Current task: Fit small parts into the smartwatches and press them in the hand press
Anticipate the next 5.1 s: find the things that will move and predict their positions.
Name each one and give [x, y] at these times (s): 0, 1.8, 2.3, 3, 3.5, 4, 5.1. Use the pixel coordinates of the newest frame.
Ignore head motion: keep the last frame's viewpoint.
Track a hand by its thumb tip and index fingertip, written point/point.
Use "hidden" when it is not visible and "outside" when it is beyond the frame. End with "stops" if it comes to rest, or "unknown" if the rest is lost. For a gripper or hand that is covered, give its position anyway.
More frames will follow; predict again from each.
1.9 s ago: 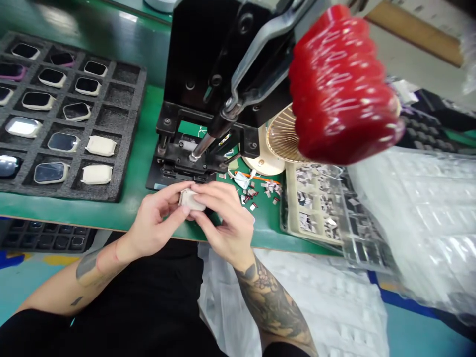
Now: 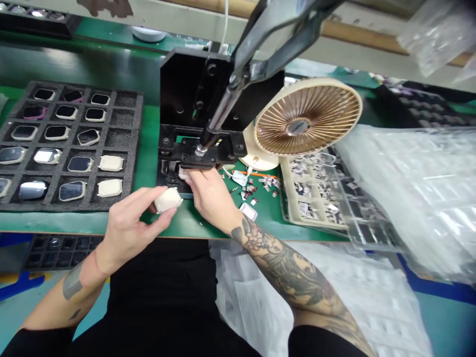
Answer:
black tweezers: [217, 208] [217, 208] [217, 208] [271, 208] [251, 220] [239, 219] [242, 205]
cream smartwatch: [185, 174] [115, 142] stops
cream smartwatch: [100, 98] hidden hidden [195, 202] [196, 206] [195, 207] [192, 204]
left hand: [171, 207]/[171, 192] [118, 134]/[116, 134] unknown

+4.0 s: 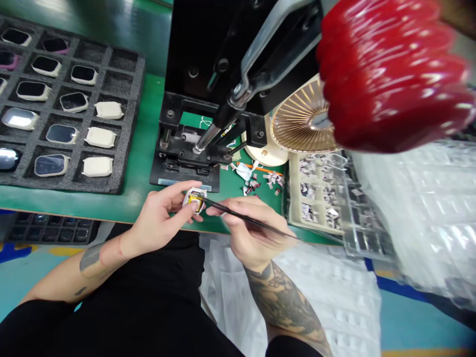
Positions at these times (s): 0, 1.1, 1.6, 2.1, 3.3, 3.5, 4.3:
black tweezers: [245, 217] [250, 201] outside [228, 202] stops
cream smartwatch: [195, 198] [193, 195] [225, 206] [235, 213] [219, 219] [217, 213] [200, 211]
left hand: [201, 205]/[203, 185] [193, 193]/[197, 176] [205, 205]/[204, 185] [201, 204]/[193, 182] [196, 212]/[194, 195] [199, 210]/[201, 198] [205, 213]/[203, 216]
right hand: [220, 208]/[227, 204] [233, 198]/[234, 195] outside [248, 199]/[237, 191] [330, 184]/[319, 183] [336, 187]/[326, 183] [208, 205]/[208, 202]

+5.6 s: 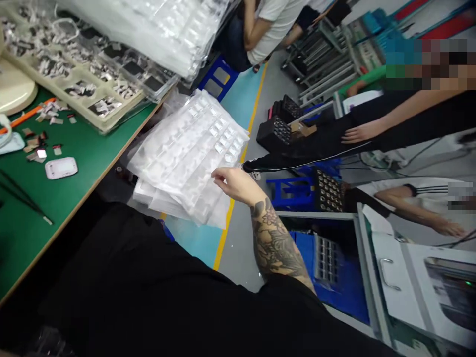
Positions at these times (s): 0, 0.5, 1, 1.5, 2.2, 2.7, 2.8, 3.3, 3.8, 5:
cream watch back cover: hidden [219, 145] [38, 164] outside outside hidden hidden hidden hidden hidden
right hand: [219, 176]/[215, 174] [217, 149]/[216, 145] [66, 170]/[27, 174] outside outside unknown

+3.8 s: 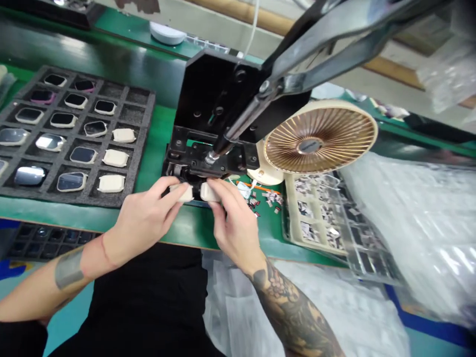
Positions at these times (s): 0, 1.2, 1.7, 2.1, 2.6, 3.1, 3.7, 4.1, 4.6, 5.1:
black tweezers: [225, 217] [225, 217] [225, 217] [246, 234] [278, 235] [258, 232] [254, 235] [247, 219] [246, 219] [243, 218]
cream smartwatch: [210, 191] [132, 118] stops
cream smartwatch: [105, 107] hidden hidden hidden [196, 213] [195, 214] [190, 209] stops
left hand: [180, 200]/[189, 186] [128, 114]/[127, 109] unknown

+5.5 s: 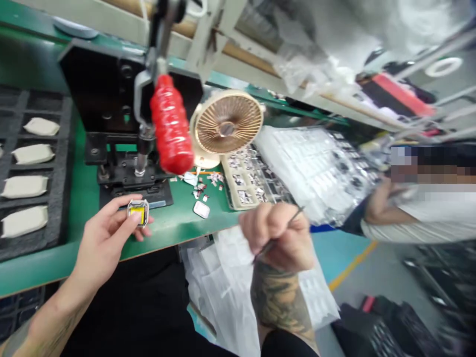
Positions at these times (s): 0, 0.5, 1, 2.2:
black tweezers: [279, 233] [204, 213] [174, 211] [174, 211]
cream smartwatch: [138, 212] [150, 218] [149, 222] [155, 223]
left hand: [144, 211]/[142, 198] [154, 222]/[151, 214] [155, 226]/[151, 212] [156, 226]/[159, 219]
right hand: [277, 227]/[264, 228] [200, 210]/[194, 207] [241, 162]/[233, 160] [239, 172]/[235, 172]

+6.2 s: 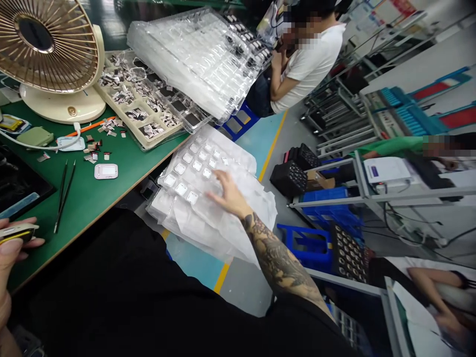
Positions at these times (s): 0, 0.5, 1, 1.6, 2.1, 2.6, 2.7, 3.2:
cream watch back cover: hidden [228, 160] [181, 173] outside hidden hidden hidden hidden
right hand: [205, 190]/[211, 171] [224, 149]/[227, 153] unknown

